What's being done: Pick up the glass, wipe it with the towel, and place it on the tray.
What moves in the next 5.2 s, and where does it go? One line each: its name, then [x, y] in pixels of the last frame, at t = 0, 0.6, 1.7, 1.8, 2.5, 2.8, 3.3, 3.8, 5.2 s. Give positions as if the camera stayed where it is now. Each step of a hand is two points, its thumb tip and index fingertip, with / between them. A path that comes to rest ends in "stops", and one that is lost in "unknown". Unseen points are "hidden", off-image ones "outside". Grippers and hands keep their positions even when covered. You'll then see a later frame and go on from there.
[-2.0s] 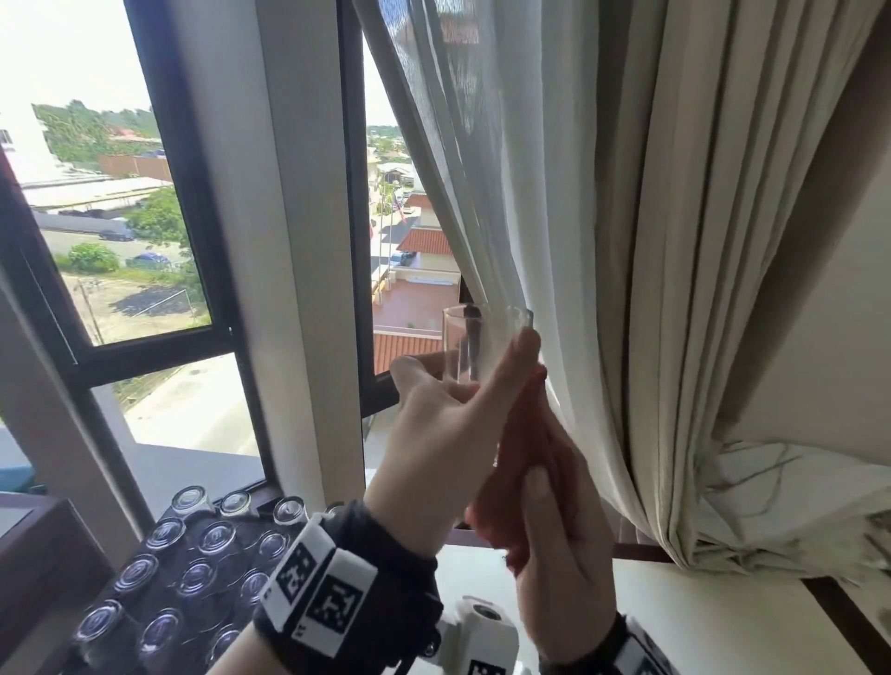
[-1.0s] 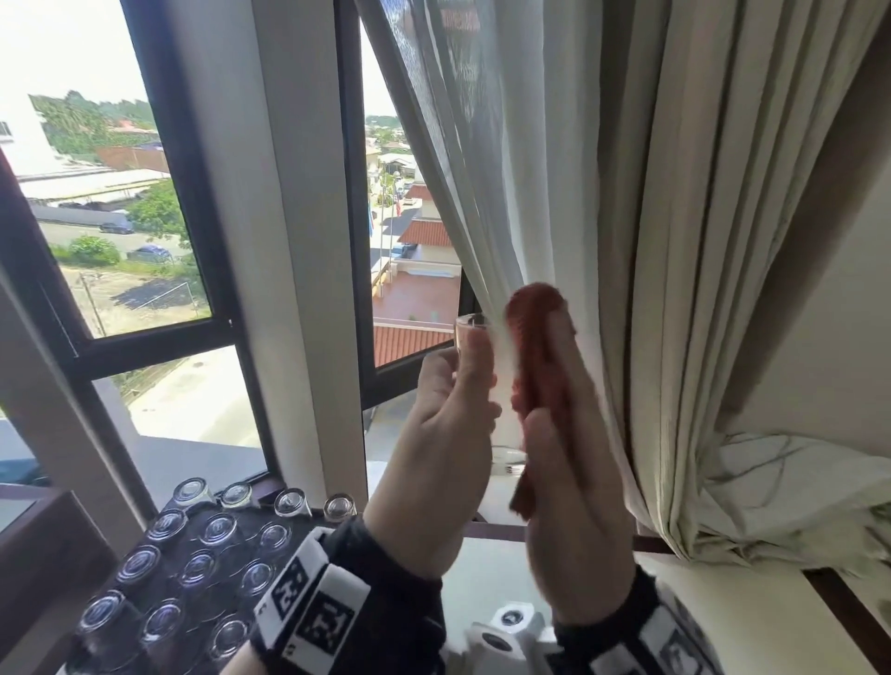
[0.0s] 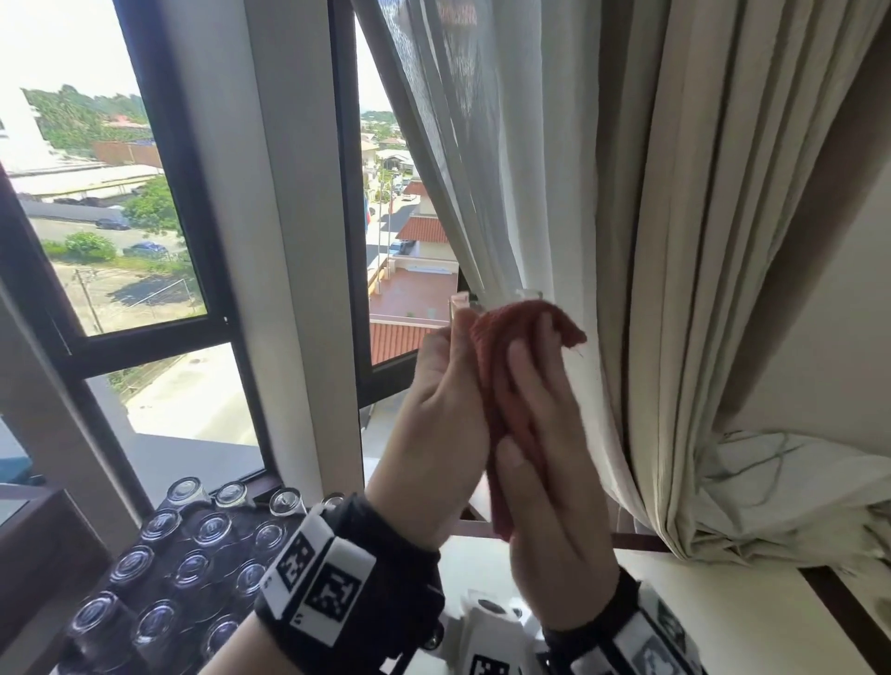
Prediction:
clear drinking glass: [490, 365] [491, 368] [498, 368] [510, 384] [529, 396] [506, 385] [514, 371] [499, 352] [492, 351]
red towel: [507, 390] [521, 422] [524, 427] [540, 427] [569, 379] [535, 418] [542, 415] [528, 438] [500, 405]
left hand: [467, 308]/[506, 332] [498, 302]/[510, 338] [471, 305]/[499, 323] [487, 315]/[507, 326] [525, 334]/[537, 358] [485, 331]/[510, 343] [483, 318]/[509, 325] [543, 344]/[500, 344] [468, 292]/[504, 316]
right hand: [506, 431]/[517, 346] [521, 436]/[517, 377] [527, 439]/[540, 364] [553, 421]/[552, 358] [577, 367]/[595, 300] [542, 424]/[547, 362] [554, 402]/[557, 342] [536, 421]/[535, 357] [502, 437]/[507, 349]

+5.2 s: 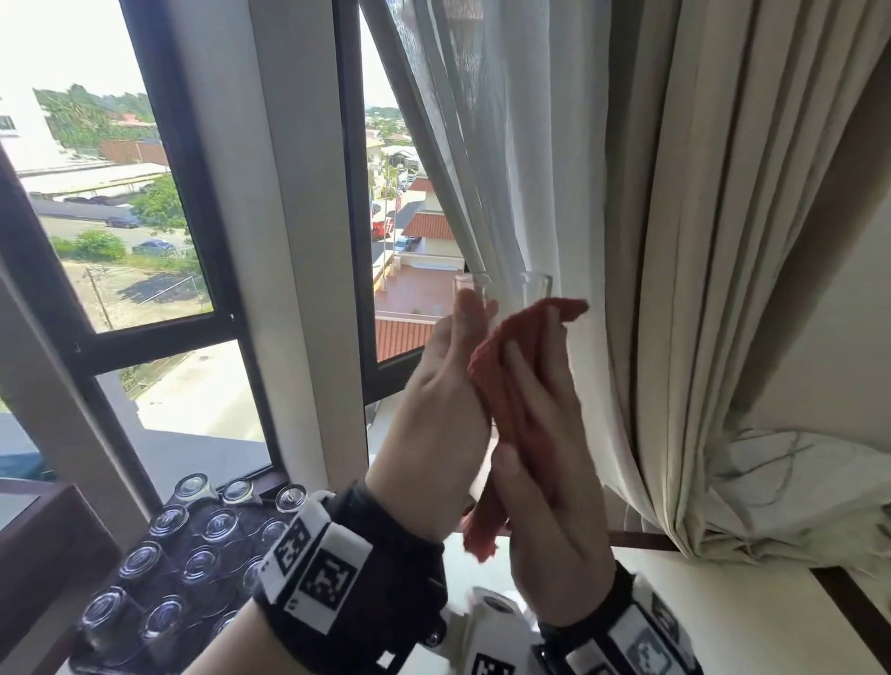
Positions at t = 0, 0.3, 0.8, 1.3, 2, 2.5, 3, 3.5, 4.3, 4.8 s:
clear drinking glass: [498, 348] [516, 375] [514, 370] [518, 364] [536, 375] [530, 364] [514, 345] [534, 367] [532, 348] [507, 338]
red towel: [507, 404] [547, 417] [545, 405] [547, 402] [580, 359] [569, 363] [548, 388] [578, 360] [553, 443] [523, 472]
left hand: [474, 287]/[510, 313] [565, 349]/[511, 350] [496, 332]/[512, 319] [497, 322]/[512, 311] [535, 324]/[544, 345] [520, 308]/[521, 309] [484, 284]/[509, 299] [544, 313]/[542, 330] [512, 298]/[531, 305] [534, 285]/[489, 303]
right hand: [509, 436]/[514, 346] [555, 404]/[539, 352] [557, 400]/[540, 349] [555, 391]/[532, 342] [587, 356]/[567, 306] [576, 354]/[562, 295] [553, 394]/[553, 315] [592, 345]/[554, 302] [577, 429]/[541, 367] [542, 465]/[543, 384]

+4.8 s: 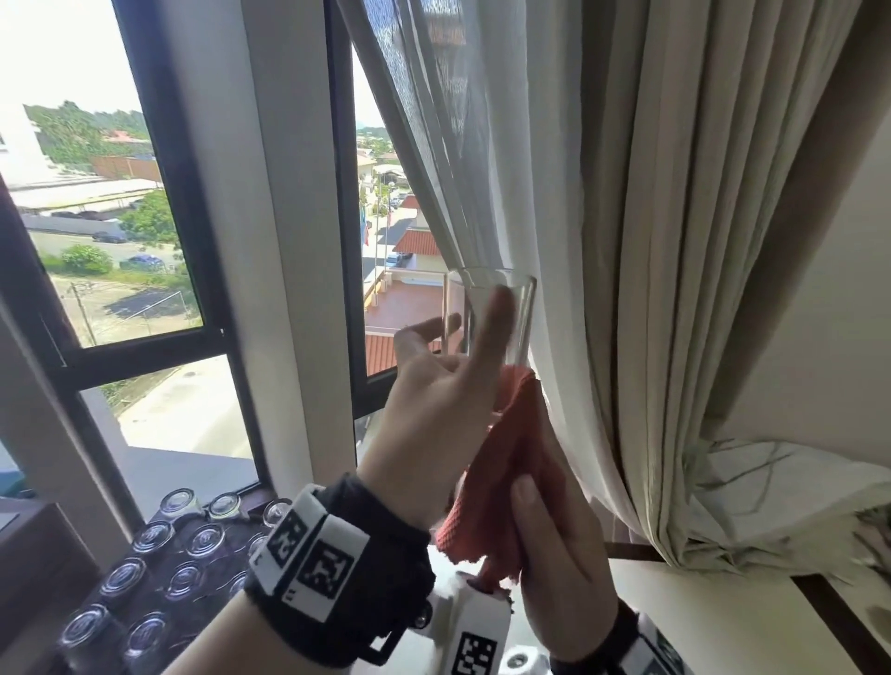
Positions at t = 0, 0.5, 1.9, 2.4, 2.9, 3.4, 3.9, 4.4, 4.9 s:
clear drinking glass: [486, 348] [504, 398] [503, 356] [499, 356] [507, 392] [492, 363] [479, 342] [495, 379] [491, 362]
red towel: [501, 473] [548, 386] [524, 439] [516, 455] [535, 422] [507, 425] [493, 441] [514, 406] [501, 417]
left hand: [506, 299]/[470, 316] [488, 364]/[527, 402] [470, 305]/[504, 321] [472, 296]/[498, 322] [492, 333]/[526, 347] [473, 307]/[495, 325] [463, 273]/[479, 312] [468, 316]/[518, 333] [466, 307]/[496, 330]
right hand: [518, 466]/[520, 391] [566, 361]/[554, 329] [535, 454]/[539, 379] [533, 476]/[524, 391] [547, 427]/[551, 353] [511, 434]/[516, 354] [508, 448]/[502, 373] [528, 397]/[532, 325] [509, 431]/[524, 337]

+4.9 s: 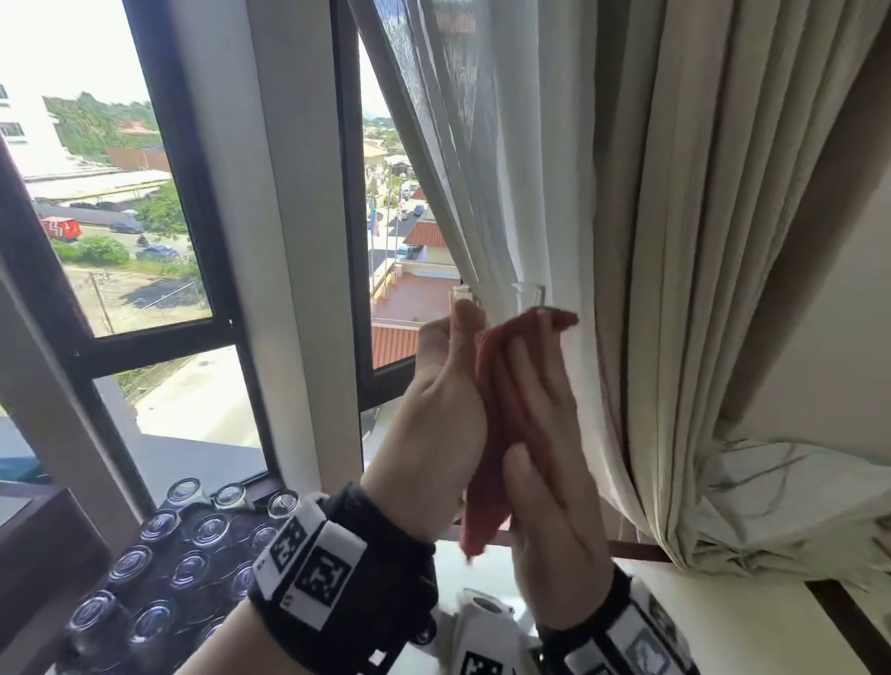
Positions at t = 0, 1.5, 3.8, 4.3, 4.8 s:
clear drinking glass: [493, 359] [525, 426] [499, 379] [510, 341] [519, 375]
red towel: [501, 418] [561, 433] hidden [505, 453] [513, 440]
left hand: [466, 301]/[499, 325] [516, 476]/[484, 385] [551, 407]/[529, 400] [527, 348]/[512, 335] [523, 377]/[531, 396]
right hand: [509, 433]/[527, 334] [591, 369]/[536, 382] unknown

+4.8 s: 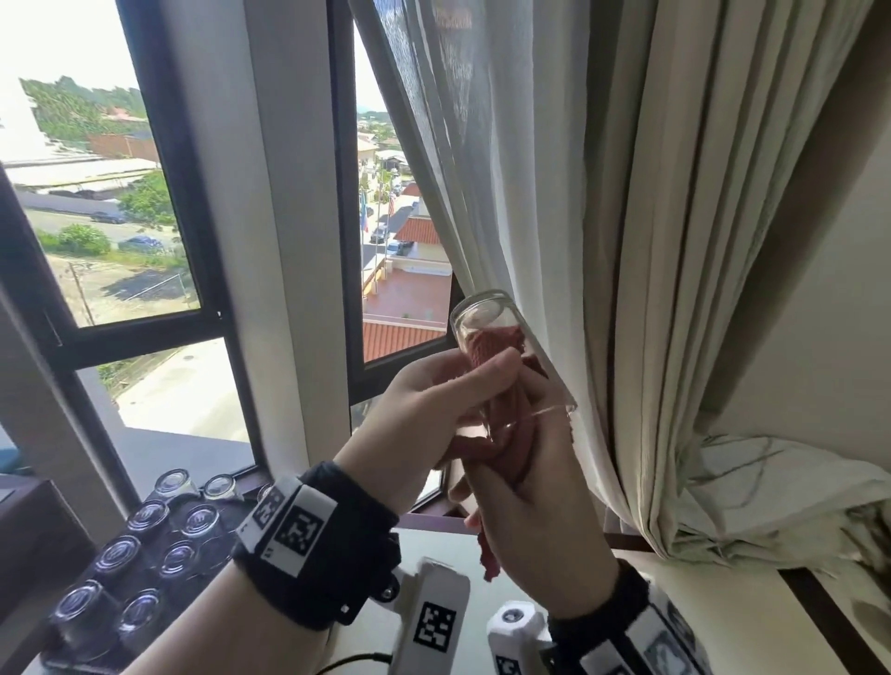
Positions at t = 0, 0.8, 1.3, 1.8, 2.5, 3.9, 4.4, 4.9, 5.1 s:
clear drinking glass: [511, 362] [498, 351] [505, 361] [512, 365] [512, 386] [501, 367] [496, 353] [491, 365] [470, 352]
red towel: [504, 425] [489, 419] [492, 416] [528, 406] [526, 405] [506, 415] [524, 405] [485, 427] [475, 387]
left hand: [514, 363]/[522, 383] [499, 359]/[506, 373] [499, 364]/[503, 377] [506, 381]/[529, 373] [503, 367]/[513, 374] [470, 344]/[486, 335] [482, 314]/[501, 375] [484, 353]/[509, 352] [475, 339]/[486, 365]
right hand: [470, 450]/[481, 369] [469, 460]/[457, 381] [469, 460]/[457, 398] [534, 420]/[476, 420] [508, 432]/[481, 377] [508, 412]/[446, 397] [496, 392]/[499, 404] [434, 469]/[437, 430] [456, 436]/[438, 368]

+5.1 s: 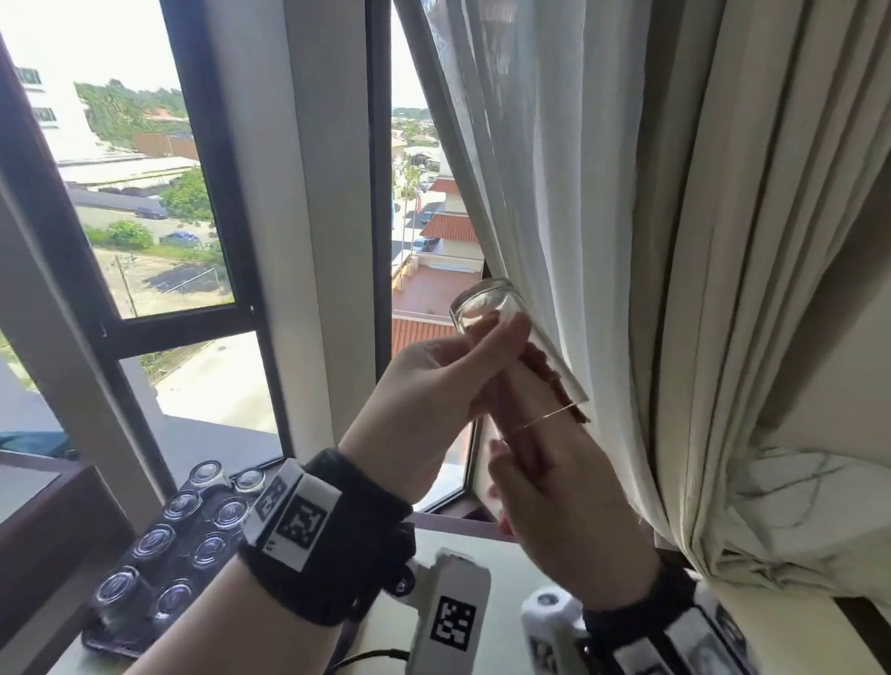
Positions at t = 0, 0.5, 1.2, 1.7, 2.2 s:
clear drinking glass: [518, 359] [481, 373] [430, 409] [350, 420] [303, 562]
red towel: [521, 397] [492, 426] [437, 417] [411, 493] [404, 600]
left hand: [526, 345]/[534, 373] [479, 360]/[487, 380] [439, 396]/[439, 408] [337, 421]/[370, 391] [330, 572]/[303, 541]
right hand: [499, 448]/[482, 375] [464, 482]/[446, 435] [425, 485]/[399, 405] [374, 500]/[379, 465] [401, 598]/[391, 583]

